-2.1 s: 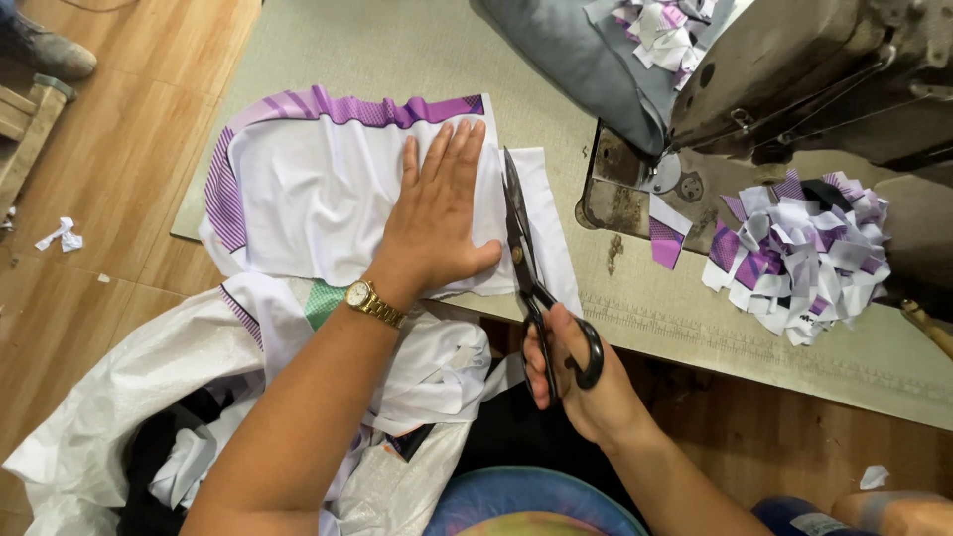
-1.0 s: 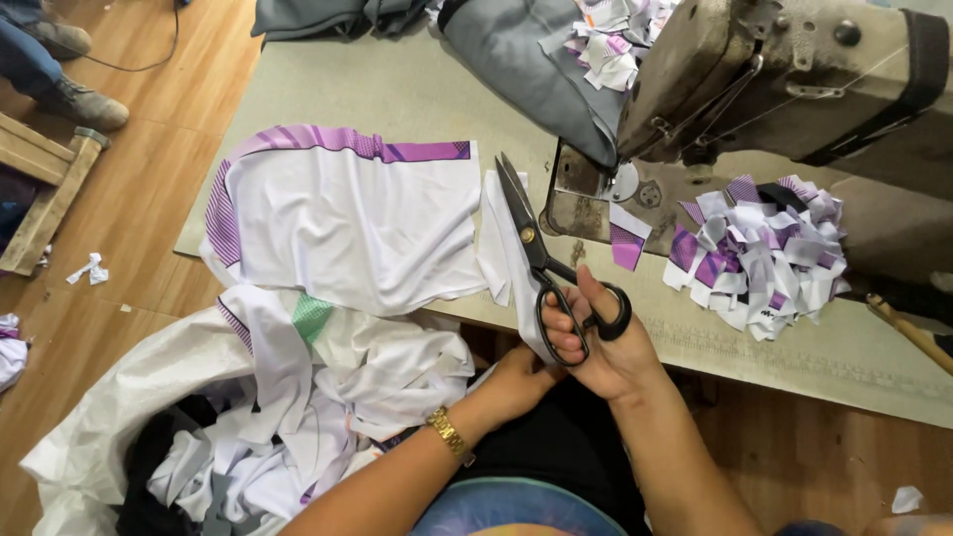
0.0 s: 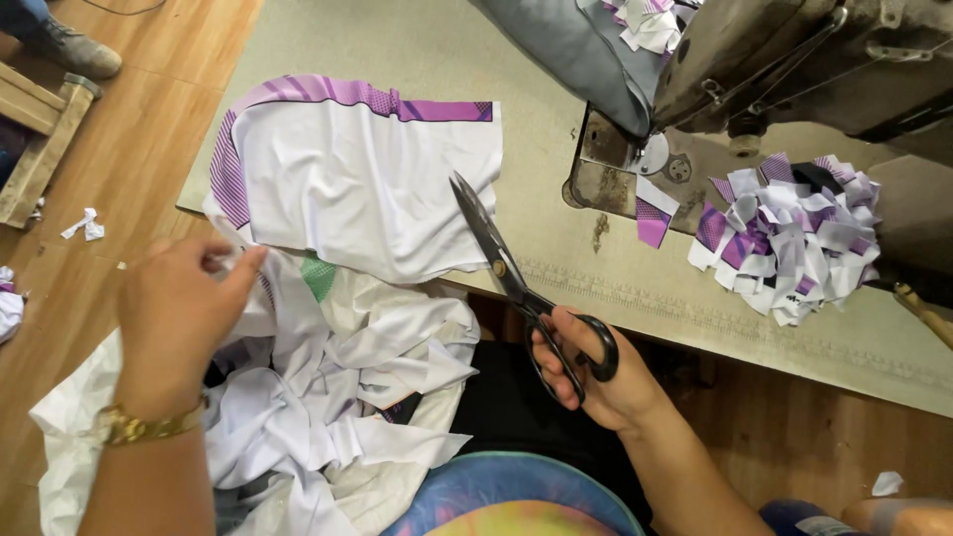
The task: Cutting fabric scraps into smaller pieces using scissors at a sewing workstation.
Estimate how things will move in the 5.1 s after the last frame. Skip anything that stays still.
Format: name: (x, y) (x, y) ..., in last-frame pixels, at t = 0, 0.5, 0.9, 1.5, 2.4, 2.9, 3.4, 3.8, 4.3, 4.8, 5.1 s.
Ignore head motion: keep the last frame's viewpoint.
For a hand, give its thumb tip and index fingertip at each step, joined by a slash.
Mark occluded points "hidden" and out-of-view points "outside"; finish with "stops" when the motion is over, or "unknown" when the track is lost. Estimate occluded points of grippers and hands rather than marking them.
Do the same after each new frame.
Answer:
black tailor's scissors: (520, 293) (596, 266) (599, 270) (592, 263) (598, 336) (575, 327) (503, 311) (468, 281) (477, 312) (634, 321) (649, 298)
white fabric panel with curved purple border: (362, 179) (419, 187) (415, 190) (422, 192) (432, 113) (443, 102) (462, 95) (468, 97) (463, 98) (443, 144) (433, 178)
trailing white fabric offcut: (290, 313) (274, 301) (240, 319) (287, 299) (359, 268) (334, 283) (335, 273) (339, 268) (335, 287) hidden hidden
left hand: (260, 251)/(233, 259) (185, 219)/(196, 230) (223, 295)/(232, 231) (309, 262)/(329, 225) (435, 55)/(474, 21) (433, 187)/(454, 144) (418, 159)/(468, 150) (444, 152)/(468, 147) (426, 137)/(469, 145) (454, 265)/(476, 238) (490, 198)/(483, 135)
right hand: (558, 309)/(536, 341) (633, 287)/(604, 313) (632, 297)/(611, 321) (603, 294)/(613, 311) (619, 402)/(625, 400) (617, 383)/(590, 390) (531, 353)/(532, 365) (488, 321)/(507, 334) (490, 358)/(515, 351) (650, 379)/(659, 372) (661, 347)/(673, 339)

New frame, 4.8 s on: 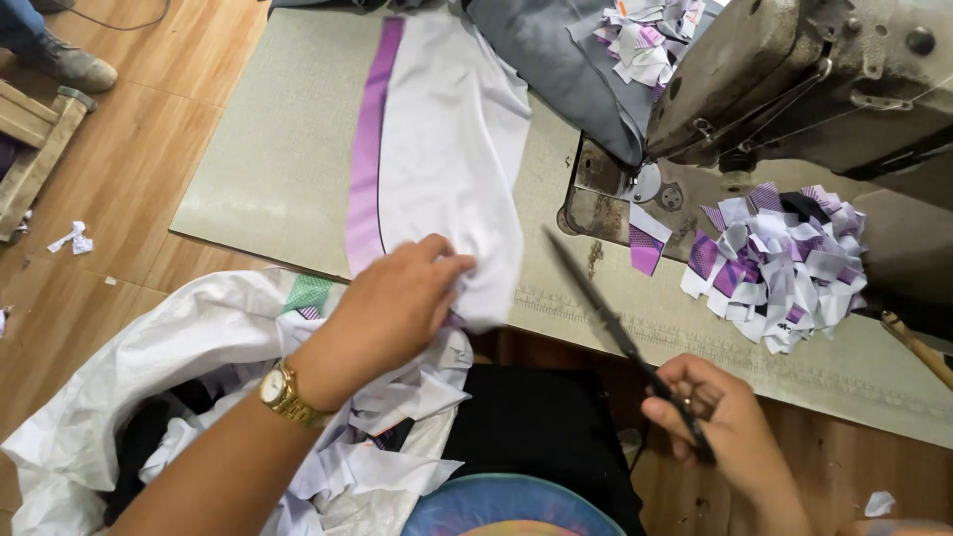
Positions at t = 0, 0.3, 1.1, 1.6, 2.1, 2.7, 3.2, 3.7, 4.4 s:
black tailor's scissors: (628, 347) (643, 324) (705, 356) (673, 389) (614, 432) (616, 408) (616, 406) (604, 362) (570, 313)
white fabric panel with curved purple border: (439, 171) (427, 203) (397, 165) (409, 174) (419, 182) (423, 190) (423, 187) (426, 186) (428, 179)
left hand: (450, 292)/(472, 264) (486, 225)/(479, 162) (472, 232)/(474, 204) (541, 347)/(541, 292) (544, 383)/(548, 323) (534, 368)/(554, 319) (540, 378)/(550, 318) (540, 376)/(551, 320) (555, 370)/(572, 333)
right hand: (645, 406)/(654, 400) (656, 374)/(667, 366) (723, 390)/(707, 400) (704, 439)/(664, 433) (649, 498)/(613, 495) (644, 473)/(636, 478) (635, 459)/(642, 474) (623, 411)/(644, 434) (582, 356)/(604, 379)

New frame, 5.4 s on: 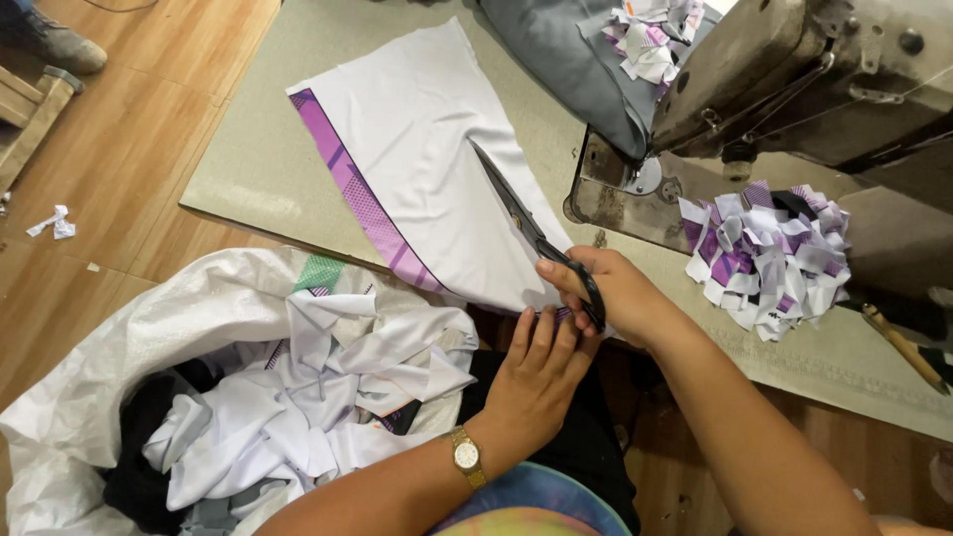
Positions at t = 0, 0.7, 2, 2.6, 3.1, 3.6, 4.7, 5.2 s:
black tailor's scissors: (539, 240) (490, 170) (484, 133) (505, 133) (517, 128) (526, 150) (555, 158) (562, 160)
white fabric panel with curved purple border: (429, 176) (433, 179) (408, 179) (434, 170) (434, 170) (434, 169) (385, 125) (454, 191)
long wide white fabric strip: hidden (509, 114) (509, 114) (413, 310) (289, 384) stops
left hand: (573, 372)/(598, 328) (568, 367)/(601, 324) (590, 346)/(597, 323) (302, 405)/(300, 389) (241, 348)/(203, 295) (447, 213)/(420, 147) (540, 228)/(525, 186) (518, 267)/(496, 251)
right hand: (538, 263)/(570, 287) (485, 190)/(517, 214) (452, 190)/(513, 168) (474, 194)/(535, 176) (486, 197)/(546, 171) (515, 203)/(559, 184) (547, 216)/(581, 195) (551, 216)/(582, 205)

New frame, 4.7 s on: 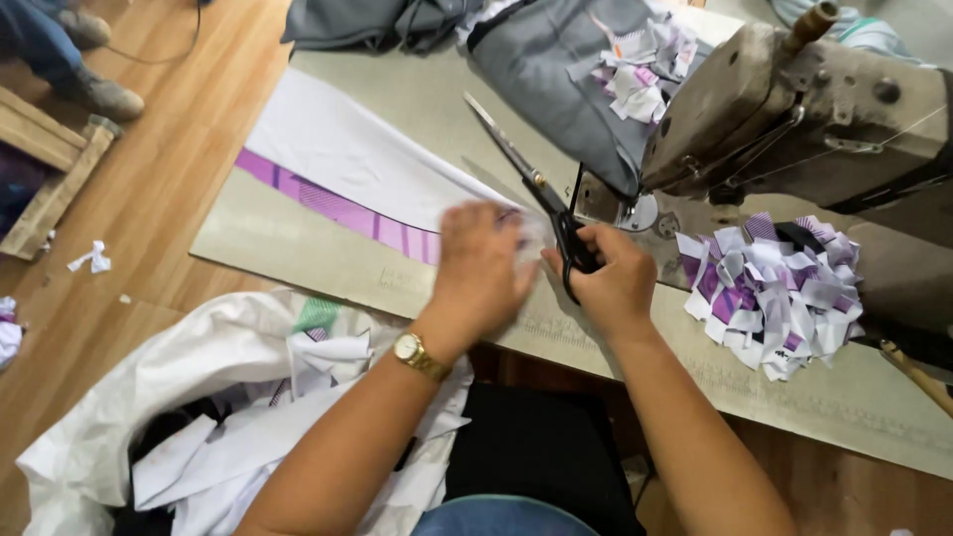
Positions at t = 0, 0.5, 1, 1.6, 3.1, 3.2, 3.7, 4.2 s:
black tailor's scissors: (549, 199) (556, 202) (561, 199) (565, 196) (677, 446) (663, 452) (607, 451) (596, 430)
white fabric panel with curved purple border: (380, 179) (444, 242) (446, 209) (446, 206) (449, 203) (449, 206) (447, 211) (451, 215)
left hand: (536, 269)/(520, 228) (512, 311)/(491, 294) (471, 190)/(428, 140) (445, 291)/(431, 245) (534, 351)/(525, 334) (531, 356)/(525, 343) (524, 369)/(522, 343) (514, 353)/(521, 338)
right hand: (544, 255)/(577, 234) (547, 256)/(579, 244) (550, 254)/(579, 242) (556, 248)/(585, 239) (705, 498)/(675, 508) (690, 508)/(663, 509) (629, 507)/(624, 514) (611, 486)/(632, 491)

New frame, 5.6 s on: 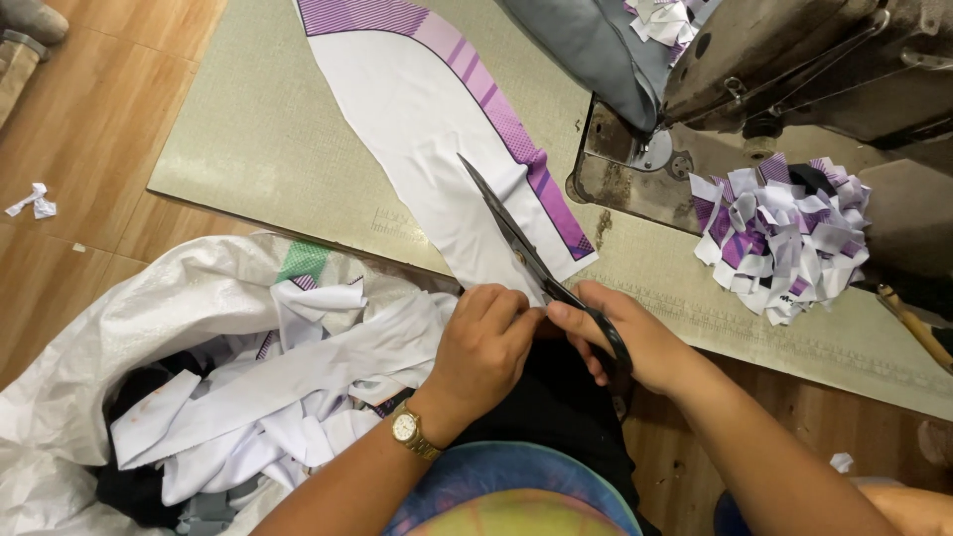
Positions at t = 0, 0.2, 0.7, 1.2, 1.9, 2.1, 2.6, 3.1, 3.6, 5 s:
black tailor's scissors: (542, 272) (543, 276) (512, 221) (474, 168) (433, 120) (410, 102) (392, 91) (583, 232) (691, 340) (676, 346)
white fabric panel with curved purple border: (450, 149) (454, 153) (450, 149) (440, 149) (434, 151) (434, 153) (423, 154) (462, 150) (481, 156) (496, 157)
white fabric strip with purple striped end: hidden hidden hidden hidden hidden hidden (358, 133) (366, 126) (352, 114) (282, 115)
left hand: (541, 313)/(536, 315) (536, 308)/(536, 304) (540, 310)/(542, 307) (538, 309)/(542, 310) (535, 316)/(538, 313) (532, 314)/(537, 315) (529, 315)/(535, 314) (490, 278)/(493, 274) (480, 219)/(454, 167) (435, 215)/(475, 186)
right hand: (550, 306)/(566, 329) (548, 309)/(573, 332) (511, 252)/(539, 278) (465, 199)/(508, 227) (428, 149)/(473, 173) (396, 124)/(450, 149) (371, 116)/(430, 132) (588, 270)/(615, 292) (695, 406)/(709, 413) (675, 410)/(687, 409)

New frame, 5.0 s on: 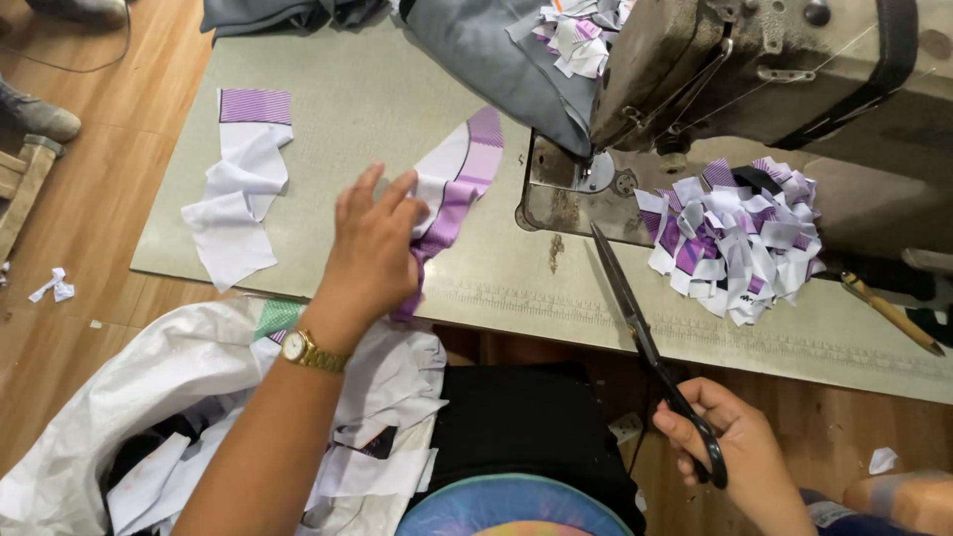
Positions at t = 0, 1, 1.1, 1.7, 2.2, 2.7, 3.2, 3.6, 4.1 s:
black tailor's scissors: (649, 351) (638, 398) (624, 405) (618, 399) (608, 368) (628, 360) (629, 422) (610, 399) (596, 370)
white fabric panel with curved purple border: (444, 194) (528, 282) (536, 283) (535, 284) (528, 294) (530, 297) (533, 286) (528, 288) (529, 294)
small purple striped fabric triangle: hidden hidden hidden hidden (565, 250) (590, 246) (626, 253) stops
left hand: (394, 254)/(428, 222) (538, 365)/(537, 311) (535, 368)/(542, 313) (521, 362)/(539, 322) (518, 367)/(539, 323) (516, 370)/(539, 324) (522, 368)/(543, 301) (520, 369)/(535, 310) (513, 372)/(534, 314)
right hand: (656, 416)/(669, 413) (670, 451)/(635, 446) (656, 464)/(635, 471) (630, 453)/(634, 465) (617, 410)/(627, 434) (633, 406)/(651, 427) (649, 473)/(641, 481) (617, 443)/(627, 463) (607, 418)/(616, 433)

